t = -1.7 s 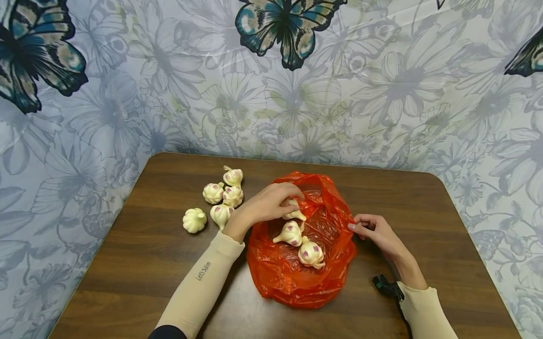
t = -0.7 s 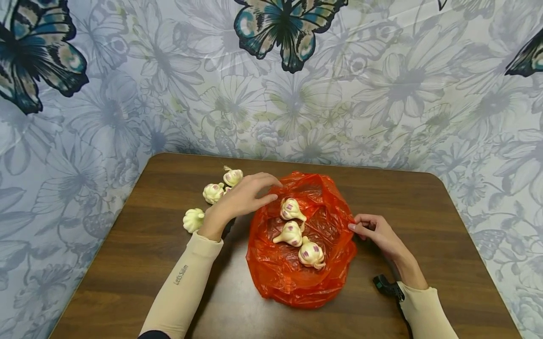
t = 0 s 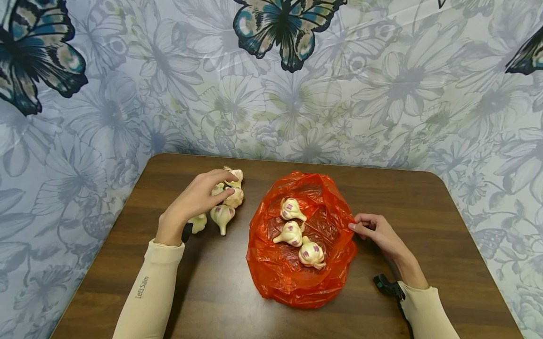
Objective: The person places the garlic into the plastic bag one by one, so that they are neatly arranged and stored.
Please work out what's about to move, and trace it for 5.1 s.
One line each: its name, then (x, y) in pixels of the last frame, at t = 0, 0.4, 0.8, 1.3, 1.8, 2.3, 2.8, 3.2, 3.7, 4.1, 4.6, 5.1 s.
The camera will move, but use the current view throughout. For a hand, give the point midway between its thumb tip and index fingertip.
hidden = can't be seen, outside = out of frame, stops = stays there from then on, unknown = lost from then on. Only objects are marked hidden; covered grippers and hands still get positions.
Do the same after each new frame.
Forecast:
plain white garlic bulb: (197, 222) (197, 222) (197, 222) (197, 222) (197, 222) (197, 222) (195, 220) (197, 217) (196, 218) (191, 210) (169, 197) (175, 195)
left hand: (234, 187) (210, 187) (181, 181) (148, 185) (139, 190) (177, 201) (195, 216) (200, 218) (199, 219) (193, 212) (172, 197) (178, 194)

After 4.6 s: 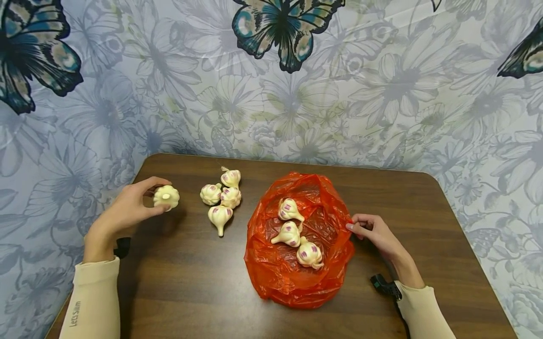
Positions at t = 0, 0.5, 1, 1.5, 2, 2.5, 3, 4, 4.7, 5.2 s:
plain white garlic bulb: (166, 198) (172, 195) (189, 194) (208, 193) (233, 187) (251, 187) (278, 186) (314, 203) (315, 209) (321, 221)
left hand: (170, 197) (175, 195) (192, 194) (210, 192) (235, 186) (255, 188) (282, 186) (320, 203) (323, 212) (330, 224)

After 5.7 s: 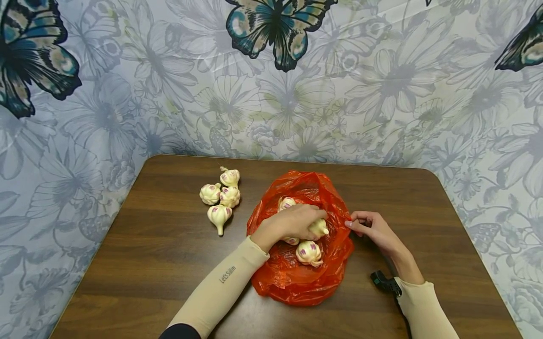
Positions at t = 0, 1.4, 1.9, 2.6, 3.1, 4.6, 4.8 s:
left hand: (324, 231) (327, 220) (323, 211) (300, 196) (275, 186) (183, 180) (175, 183)

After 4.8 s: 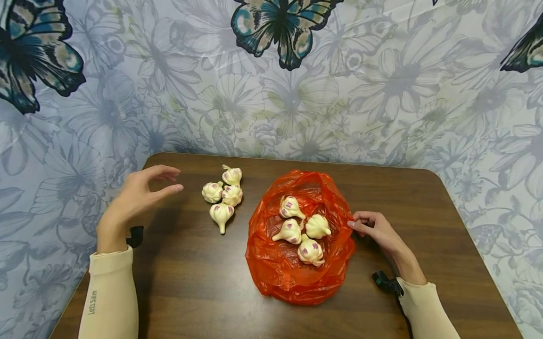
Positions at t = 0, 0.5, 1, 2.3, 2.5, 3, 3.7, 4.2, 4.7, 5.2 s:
long-stemmed purple-marked garlic bulb: (221, 215) (221, 215) (221, 215) (221, 215) (219, 217) (219, 216) (185, 201) (183, 198) (199, 195) (219, 192)
left hand: (178, 181) (184, 183) (212, 194) (232, 219) (230, 222) (229, 220) (195, 197) (193, 196) (209, 193) (230, 191)

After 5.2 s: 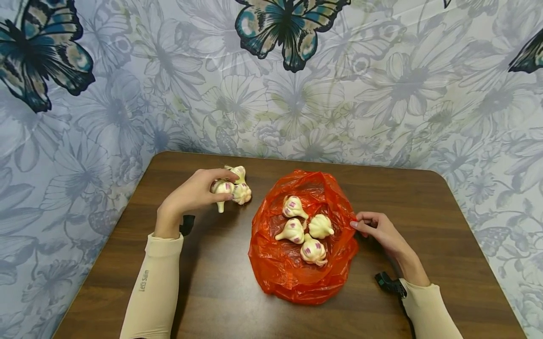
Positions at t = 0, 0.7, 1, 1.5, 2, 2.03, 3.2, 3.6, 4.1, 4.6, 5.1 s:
long-stemmed purple-marked garlic bulb: (223, 191) (255, 186) (271, 189) (288, 194) (281, 211) (281, 213) (269, 229) stops
left hand: (234, 190) (268, 185) (284, 188) (301, 194) (292, 218) (291, 220) (293, 221) (294, 210) (289, 204) (267, 194) (231, 190)

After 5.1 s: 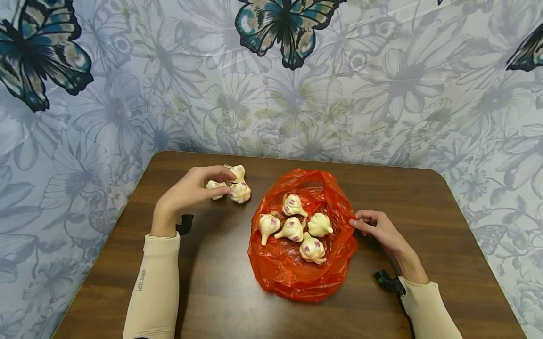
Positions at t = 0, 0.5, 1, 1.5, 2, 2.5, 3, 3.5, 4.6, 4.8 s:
small purple-marked garlic bulb: (216, 188) (216, 188) (216, 188) (216, 188) (217, 187) (217, 186) (215, 185) (207, 182) stops
left hand: (231, 186) (175, 177) (183, 178) (211, 178) (223, 186) (221, 187) (218, 186) (211, 182) (207, 182) (206, 181)

